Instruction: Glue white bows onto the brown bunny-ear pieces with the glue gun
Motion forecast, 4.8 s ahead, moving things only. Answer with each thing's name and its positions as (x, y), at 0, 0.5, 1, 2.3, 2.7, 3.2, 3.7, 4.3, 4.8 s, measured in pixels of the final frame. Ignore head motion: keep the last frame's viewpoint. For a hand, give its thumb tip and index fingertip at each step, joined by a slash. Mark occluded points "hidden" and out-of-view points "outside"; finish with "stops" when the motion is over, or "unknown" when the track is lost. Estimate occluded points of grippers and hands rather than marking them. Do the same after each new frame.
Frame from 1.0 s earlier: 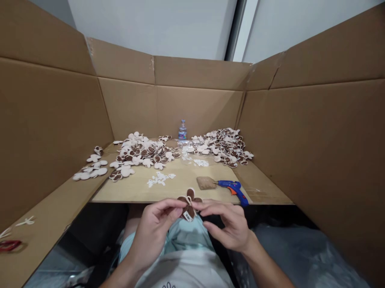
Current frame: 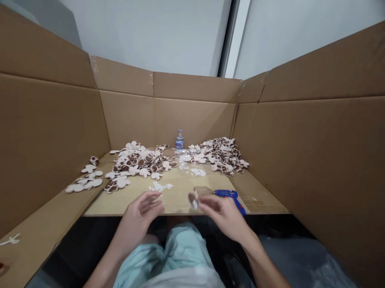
blue glue gun: (230, 196) (230, 196) (230, 196) (230, 196) (230, 196) (230, 196) (225, 195) (229, 196) (232, 188)
brown bunny-ear piece: (194, 200) (181, 242) hidden hidden hidden hidden hidden hidden hidden
left hand: (165, 205)/(162, 198) (164, 202)/(163, 199) (162, 197)/(164, 200) (193, 261)/(202, 261) (195, 264)/(204, 260) (178, 236)/(178, 244) (125, 182)/(129, 183) (151, 172)/(149, 167) (151, 175)/(152, 175)
right hand: (199, 211)/(195, 207) (190, 244)/(185, 235) (226, 192)/(221, 195) (201, 256)/(202, 250) (203, 256)/(203, 252) (203, 248)/(201, 246) (228, 193)/(228, 192) (231, 202)/(234, 202) (233, 195)/(234, 199)

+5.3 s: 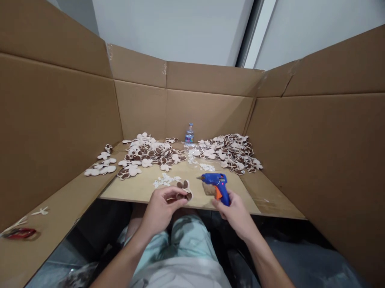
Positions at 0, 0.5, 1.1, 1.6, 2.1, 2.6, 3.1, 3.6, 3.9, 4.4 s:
blue glue gun: (218, 182) (222, 194) (222, 196) (220, 194) (224, 194) (237, 185) (234, 189) (231, 195) stops
brown bunny-ear piece: (183, 190) (199, 203) (188, 195) (183, 193) (181, 192) (178, 189) (180, 190) (157, 176) (152, 175) (153, 176)
left hand: (187, 199)/(187, 194) (200, 209)/(200, 205) (193, 208)/(188, 193) (188, 207)/(181, 191) (187, 205)/(180, 191) (184, 200)/(177, 189) (182, 201)/(177, 189) (161, 185)/(156, 173) (158, 184)/(152, 171) (160, 187)/(155, 173)
right hand: (211, 198)/(215, 195) (202, 209)/(213, 207) (210, 205)/(215, 205) (216, 204)/(219, 207) (222, 204)/(227, 211) (230, 196)/(233, 200) (231, 192)/(235, 198) (204, 194)/(204, 189) (177, 180)/(178, 177) (177, 179)/(178, 179)

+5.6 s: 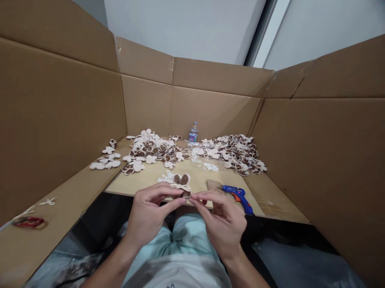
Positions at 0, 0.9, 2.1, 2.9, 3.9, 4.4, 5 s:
blue glue gun: (238, 194) (238, 194) (238, 194) (238, 194) (241, 187) (244, 186) (229, 185)
brown bunny-ear piece: (182, 186) (190, 200) (199, 227) (209, 196) hidden hidden hidden
brown bunny-ear piece: hidden hidden hidden hidden (145, 169) (147, 169) (177, 175)
small white tag: (187, 198) hidden (192, 243) hidden hidden hidden hidden
left hand: (184, 200)/(184, 194) (198, 219)/(183, 209) (193, 233)/(192, 228) (177, 198)/(176, 203) (141, 166)/(144, 164) (152, 173)/(150, 173) (178, 180)/(174, 181)
right hand: (194, 202)/(198, 198) (197, 204)/(191, 199) (208, 218)/(201, 212) (217, 208)/(218, 199) (239, 194)/(240, 199) (243, 193)/(242, 196) (221, 196)/(224, 194)

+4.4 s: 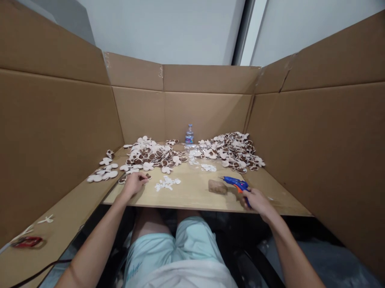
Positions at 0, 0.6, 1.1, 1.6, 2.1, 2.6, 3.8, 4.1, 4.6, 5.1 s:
blue glue gun: (239, 186) (217, 187) (215, 192) (217, 193) (231, 182) (241, 192) (235, 197) stops
brown bunny-ear piece: (144, 177) (171, 181) (181, 188) (180, 187) (176, 186) (168, 178) (163, 195) (159, 186) (163, 187) (163, 189)
small white tag: hidden hidden hidden hidden hidden hidden hidden (181, 177) (180, 202) (180, 211)
left hand: (149, 180)/(148, 181) (172, 186)/(168, 187) (180, 196)/(181, 191) (179, 197)/(178, 191) (176, 194)/(176, 189) (170, 187)/(168, 181) (158, 207)/(159, 197) (153, 200)/(153, 190) (164, 203)/(163, 192) (164, 206)/(161, 195)
right hand: (242, 192)/(241, 196) (216, 197)/(220, 195) (216, 202)/(218, 201) (220, 202)/(221, 200) (229, 191)/(231, 191) (239, 197)/(242, 200) (174, 183)/(175, 180) (181, 179)/(182, 177) (184, 204)/(194, 199) (189, 214)/(197, 214)

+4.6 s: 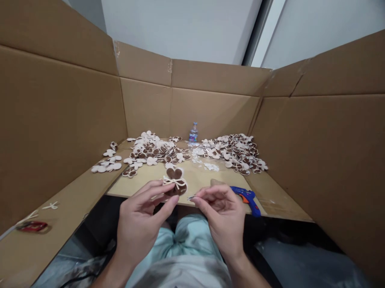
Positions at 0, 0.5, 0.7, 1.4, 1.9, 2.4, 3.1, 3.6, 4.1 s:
brown bunny-ear piece: (176, 181) (175, 183) (178, 187) (180, 192) (183, 195) (184, 198) (190, 209) (189, 211) (191, 199)
small white tag: (192, 198) (194, 206) (193, 206) (188, 207) (190, 208) (191, 214) (192, 224) hidden hidden
left hand: (175, 197)/(176, 186) (176, 200)/(174, 189) (180, 208)/(176, 192) (179, 210)/(178, 197) (180, 212)/(180, 204) (186, 214)/(180, 218) (189, 219)/(181, 217) (193, 226)/(182, 219) (192, 212)/(191, 210)
right hand: (196, 200)/(206, 196) (202, 210)/(212, 210) (200, 213)/(207, 216) (199, 213)/(210, 220) (199, 212)/(212, 219) (195, 210)/(209, 208) (189, 237)/(198, 218) (186, 239)/(192, 221) (197, 215)/(202, 211)

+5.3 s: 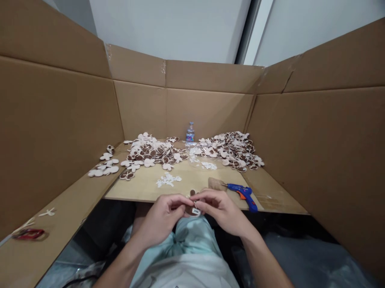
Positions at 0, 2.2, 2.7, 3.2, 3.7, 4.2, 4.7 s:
blue glue gun: (244, 192) hidden (216, 191) (217, 192) (221, 192) (228, 184) (239, 190)
brown bunny-ear piece: (127, 174) (164, 177) (182, 184) (183, 186) (183, 186) (180, 183) (170, 176)
left hand: (191, 206)/(196, 207) (161, 181)/(159, 178) (181, 189)/(177, 187) (181, 190)/(179, 189) (181, 191)/(178, 189) (177, 187)/(175, 185) (167, 178)/(166, 179)

